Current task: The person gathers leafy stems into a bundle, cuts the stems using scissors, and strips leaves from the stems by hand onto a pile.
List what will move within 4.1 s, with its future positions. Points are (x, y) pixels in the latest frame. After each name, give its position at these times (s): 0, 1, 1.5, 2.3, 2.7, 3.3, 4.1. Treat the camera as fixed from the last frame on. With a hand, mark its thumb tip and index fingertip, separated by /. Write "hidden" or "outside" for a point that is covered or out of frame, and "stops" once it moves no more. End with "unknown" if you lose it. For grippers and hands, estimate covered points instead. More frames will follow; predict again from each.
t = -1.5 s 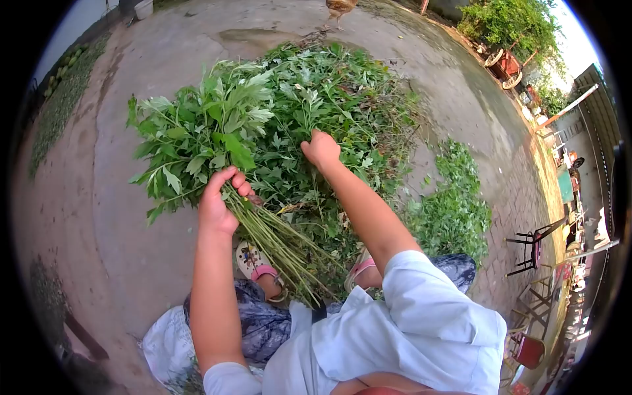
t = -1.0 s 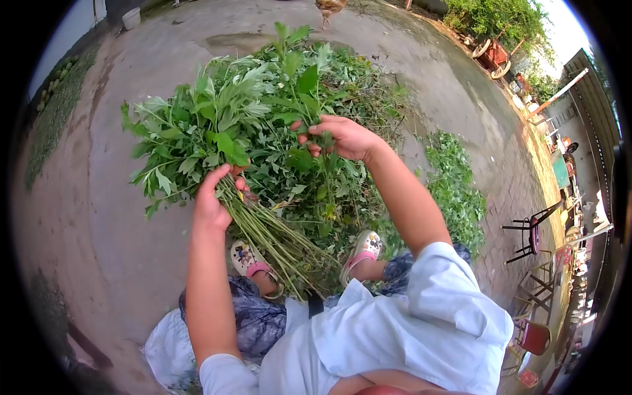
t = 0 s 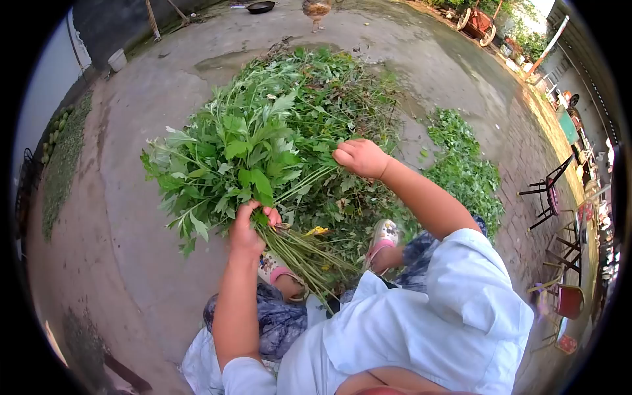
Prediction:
bundle of long green stems: (249, 202) (259, 204) (241, 207) (216, 208) (214, 216) (203, 223) (197, 225)
long leafy stem: (281, 193) (289, 208) (268, 205) hidden hidden hidden hidden
thin feathery weed sprig: hidden hidden hidden hidden hidden (302, 113) (313, 19)
left hand: (254, 198)/(262, 203) (257, 204)/(263, 209) (238, 194)/(247, 195) (219, 200)/(226, 201) (213, 203)/(219, 207) (202, 208)/(208, 214) (194, 209)/(199, 216)
right hand: (344, 161)/(342, 156) (422, 164)/(419, 155) (293, 216)/(282, 205) (261, 204)/(261, 198) (318, 160)/(318, 166) (304, 119)/(307, 116) (348, 38)/(353, 38)

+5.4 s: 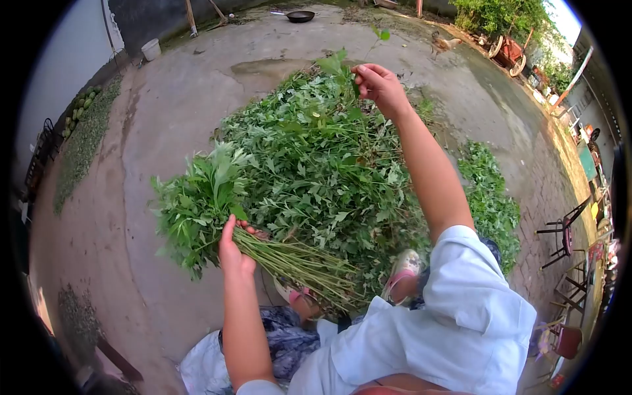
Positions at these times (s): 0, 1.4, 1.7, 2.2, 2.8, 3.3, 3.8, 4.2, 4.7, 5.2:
bundle of long green stems: (232, 227) (305, 200) (304, 203) (321, 185) (445, 188) (523, 226) (514, 188) (502, 179) (495, 187) (490, 189)
broad-leaved weed stem: (346, 84) (307, 133) (355, 133) (247, 105) hidden hidden hidden hidden hidden hidden
left hand: (231, 215)/(237, 222) (306, 193)/(321, 185) (302, 192)/(311, 194) (324, 171)/(327, 174) (445, 193)/(433, 179) (517, 244)/(514, 233) (513, 196)/(508, 194) (502, 189)/(495, 185) (496, 194)/(489, 191) (490, 196)/(485, 194)
right hand: (362, 68)/(354, 71) (352, 139)/(344, 147) (397, 115)/(390, 118) (188, 283)/(191, 276) (453, 223)/(452, 187) (532, 221)/(524, 214) (475, 278)/(471, 280) (476, 285)/(474, 287) (482, 278)/(481, 278) (479, 277)/(479, 278)

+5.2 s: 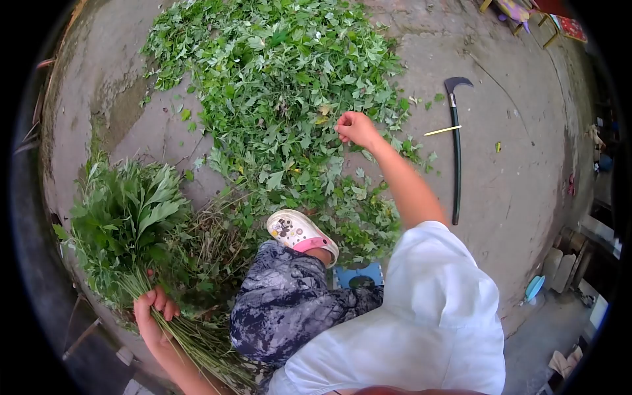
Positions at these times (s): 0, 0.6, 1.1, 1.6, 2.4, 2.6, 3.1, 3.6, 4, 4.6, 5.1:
bundle of long green stems: (136, 276) (140, 282) (143, 288) (144, 287) (150, 291) (148, 291) (147, 297) (154, 282) (171, 279) (170, 286) (163, 323)
dark metal scissors: (428, 221) (428, 221) (428, 221) (428, 221) (428, 221) (428, 221) (428, 224) (417, 218) (319, 251) (260, 247) (260, 246)
left hand: (148, 292)/(147, 272) (151, 296)/(150, 276) (154, 303)/(153, 282) (155, 302)/(154, 281) (160, 307)/(157, 282) (163, 305)/(161, 281) (160, 306)/(157, 279) (166, 287)/(167, 267) (193, 284)/(192, 273) (210, 319)/(201, 280) (214, 352)/(211, 325)
right hand: (335, 130)/(338, 127) (347, 131)/(344, 131) (285, 107)/(290, 100) (310, 119)/(312, 119) (438, 242)/(442, 249) (430, 323)/(433, 323) (430, 236)/(432, 232) (415, 228)/(427, 215) (337, 305)/(301, 250) (256, 314)/(234, 247) (237, 302)/(219, 264)

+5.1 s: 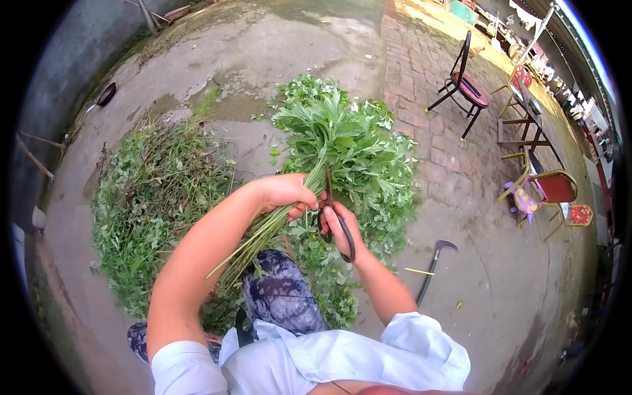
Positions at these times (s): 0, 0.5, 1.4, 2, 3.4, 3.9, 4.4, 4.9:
bundle of long green stems: (311, 183) (319, 173) (316, 163) (231, 122) (90, 299) hidden hidden outside
dark metal scissors: (332, 210) (346, 199) (357, 183) (384, 204) (342, 168) hidden hidden hidden
left hand: (317, 205)/(321, 200) (323, 199)/(317, 198) (319, 191)/(316, 189) (282, 131)/(287, 125) (96, 319)/(88, 320) outside outside outside
right hand: (325, 208)/(319, 199) (333, 198)/(330, 192) (347, 192)/(346, 177) (367, 201)/(385, 203) (331, 171)/(345, 169) (331, 287)/(341, 286) (300, 259)/(307, 250) (282, 184)/(273, 173)

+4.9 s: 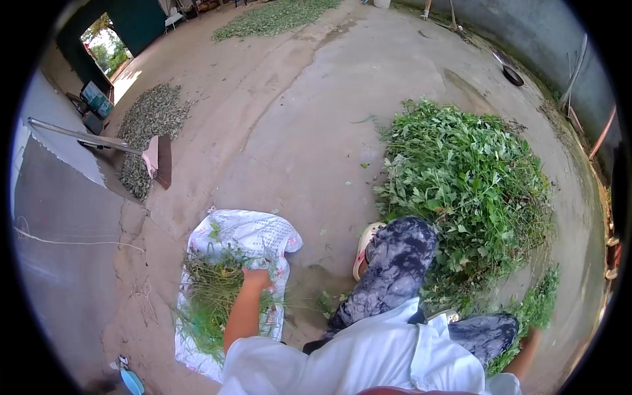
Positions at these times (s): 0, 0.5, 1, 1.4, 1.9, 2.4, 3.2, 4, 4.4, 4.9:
bundle of long green stems: (225, 272) (235, 263) stops
slender leafy sprig: hidden hidden (491, 185) (490, 169) (507, 141) (470, 188) (484, 191) (341, 192) (435, 180) (535, 167)
thin stem with pale leaves: hidden hidden hidden hidden hidden (493, 223) (533, 248) (529, 240) (548, 227) (568, 208)
left hand: (273, 285)/(264, 278) (432, 179)/(419, 177) (474, 208)/(469, 192) (474, 177)/(473, 175) (499, 152)/(498, 154) (463, 201)/(463, 206) (483, 206)/(477, 206) (310, 199)/(304, 198) (227, 239)/(221, 245) (524, 178)/(522, 181)
right hand: (525, 335)/(532, 328) (516, 271)/(514, 279) (495, 237)/(518, 219) (501, 223)/(504, 211) (544, 201)/(550, 198) (493, 220)/(492, 217) (563, 234)/(561, 230) (530, 235)/(529, 237) (556, 221)/(551, 219) (565, 214)/(566, 209)

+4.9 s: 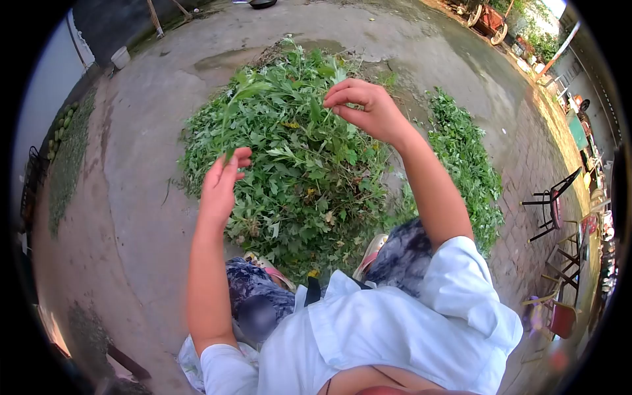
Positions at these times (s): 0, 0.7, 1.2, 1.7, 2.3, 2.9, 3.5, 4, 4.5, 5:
slender leafy sprig: (229, 133) (264, 141) (276, 136) (234, 161) (230, 169) (221, 170) (220, 169) (219, 168) (245, 153) (240, 153)
thin stem with pale leaves: (334, 99) (293, 133) (283, 130) (250, 178) (254, 196) (246, 194) (240, 194) (236, 195) (256, 182) (258, 180)
stem with silvery leaf tip: (294, 158) (294, 158) (294, 158) (294, 158) (294, 158) (294, 158) (294, 158) (298, 157) (309, 129) (336, 143)
left hand: (234, 157)/(246, 151) (278, 152)/(289, 159) (260, 162)/(263, 147) (241, 150)/(246, 172) (226, 148)/(229, 164) (208, 150)/(211, 164) unknown
right hand: (337, 110)/(330, 105) (287, 144)/(272, 158) (277, 150)/(274, 165) (266, 204)/(270, 221) (294, 195)/(283, 208) (322, 186)/(314, 190) (272, 238)/(282, 224) (309, 162)/(312, 149) (308, 134)/(303, 138) (343, 123)/(331, 120)

